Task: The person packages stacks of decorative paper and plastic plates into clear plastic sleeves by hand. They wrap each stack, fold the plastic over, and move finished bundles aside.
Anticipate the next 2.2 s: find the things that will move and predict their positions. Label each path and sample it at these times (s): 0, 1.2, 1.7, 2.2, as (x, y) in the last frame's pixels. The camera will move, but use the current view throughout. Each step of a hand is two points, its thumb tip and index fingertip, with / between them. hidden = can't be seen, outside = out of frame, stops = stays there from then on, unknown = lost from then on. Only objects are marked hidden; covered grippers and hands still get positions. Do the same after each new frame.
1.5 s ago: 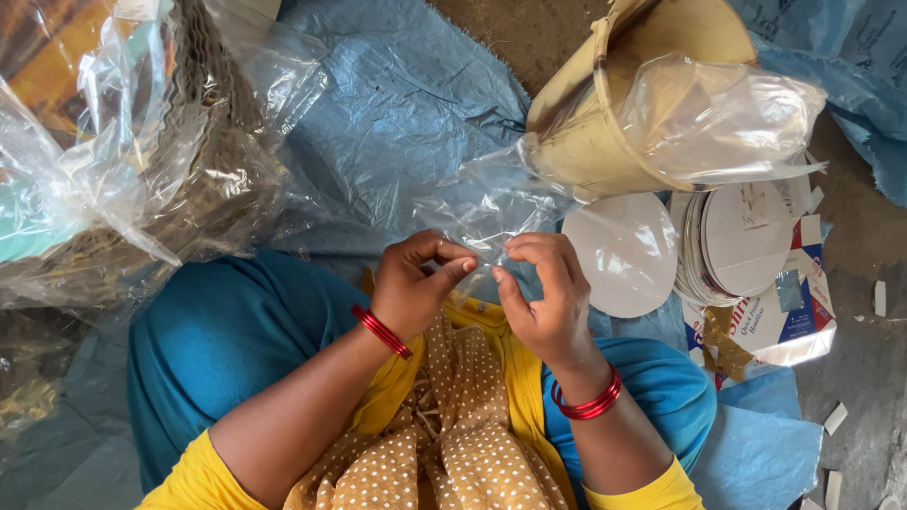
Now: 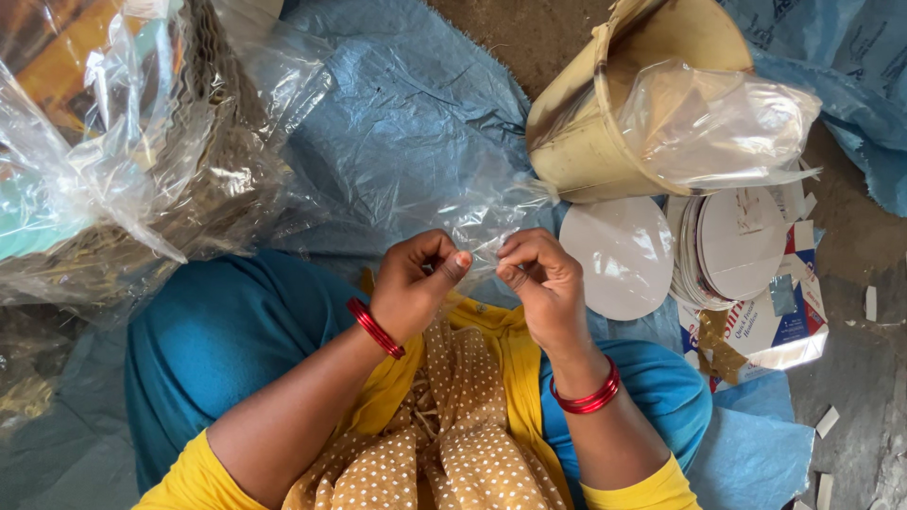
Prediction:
clear plastic sleeve: (479, 220) (453, 200) (469, 211) (478, 243)
left hand: (467, 257)/(449, 277) (463, 254)/(466, 265) (473, 270)/(484, 231) (464, 282)/(479, 222)
right hand: (496, 268)/(504, 267) (472, 286)/(477, 270) (492, 267)/(492, 291) (491, 336)/(484, 343)

